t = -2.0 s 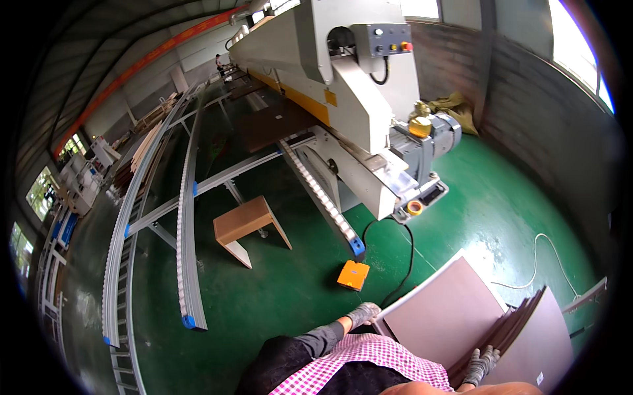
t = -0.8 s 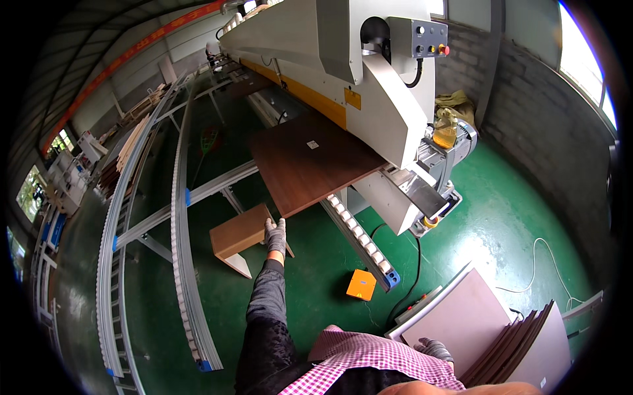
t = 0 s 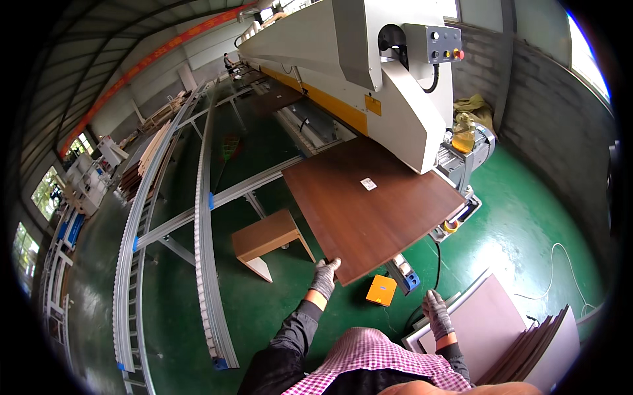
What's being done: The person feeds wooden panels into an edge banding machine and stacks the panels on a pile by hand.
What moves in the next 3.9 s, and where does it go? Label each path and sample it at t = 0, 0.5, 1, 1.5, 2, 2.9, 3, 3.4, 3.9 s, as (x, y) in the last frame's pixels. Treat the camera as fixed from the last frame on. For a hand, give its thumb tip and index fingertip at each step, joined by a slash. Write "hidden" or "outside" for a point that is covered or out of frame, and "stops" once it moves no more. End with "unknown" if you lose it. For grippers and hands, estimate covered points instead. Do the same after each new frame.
brown wooden panel with white label: (369, 202) (402, 236) (487, 285) (541, 371) hidden hidden hidden hidden hidden
left hand: (339, 259)/(334, 257) (377, 310)/(372, 307) (354, 251)/(352, 257) (456, 308)/(450, 306) (507, 371)/(504, 363) outside/(514, 394) outside outside (462, 390)/(467, 385)
right hand: (430, 294)/(427, 291) (439, 293)/(434, 295) (486, 349)/(485, 352) outside unknown

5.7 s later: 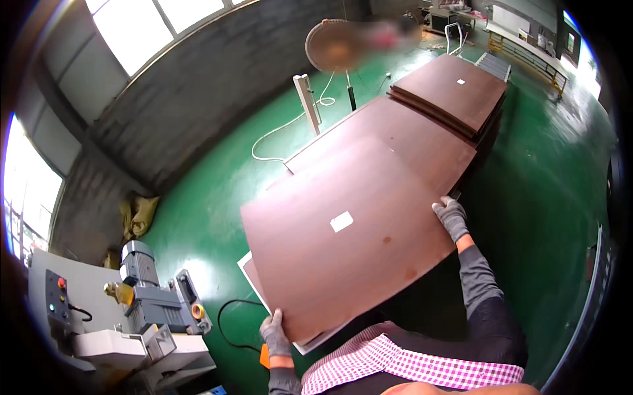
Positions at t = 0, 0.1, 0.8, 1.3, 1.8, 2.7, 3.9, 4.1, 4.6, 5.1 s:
brown wooden panel with white label: (346, 232) (354, 221) (380, 173) (369, 167) stops
long brown wooden panel with white label: hidden hidden hidden hidden hidden (153, 394) (178, 379) (187, 375) (244, 345) (302, 316)
left hand: (276, 314)/(278, 322) (287, 302)/(290, 310) (366, 249)/(353, 235) (315, 360)/(312, 359) outside outside outside (170, 387)/(164, 392) (186, 372)/(192, 375) (224, 322)/(230, 330)
right hand: (431, 215)/(439, 208) (440, 200)/(446, 191) (439, 166)/(447, 155) (410, 208)/(419, 192) (373, 215)/(395, 194) (222, 334)/(232, 329) (245, 337)/(247, 340) (269, 325)/(274, 326) (375, 296)/(374, 293) (459, 276)/(457, 280)

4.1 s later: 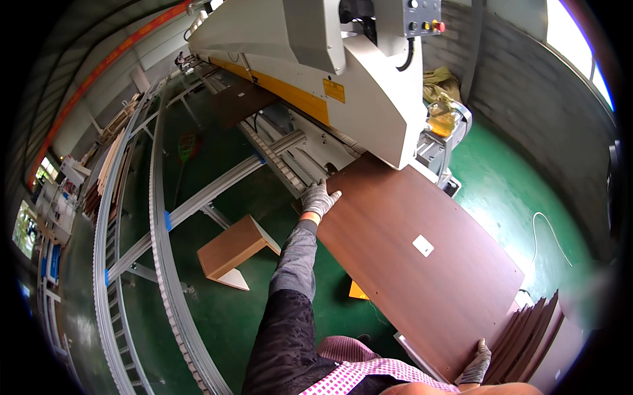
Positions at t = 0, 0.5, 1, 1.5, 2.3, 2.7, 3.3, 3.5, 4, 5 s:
long brown wooden panel with white label: (417, 257) (501, 347) (523, 385) (496, 380) (532, 387) hidden hidden hidden hidden hidden
brown wooden panel with white label: (240, 101) (240, 101) (240, 101) (240, 101) (240, 101) (240, 101) (240, 101) (240, 101) (410, 251) (481, 328)
left hand: (338, 194)/(320, 180) (403, 241)/(393, 245) (473, 284)/(458, 285) (466, 281)/(452, 273) (497, 284)/(485, 279) (519, 329)/(514, 329) (500, 352)/(506, 339) (340, 293)/(311, 283) (314, 240)/(282, 228) (361, 266)/(345, 280)
right hand: (484, 339)/(476, 339) outside unknown

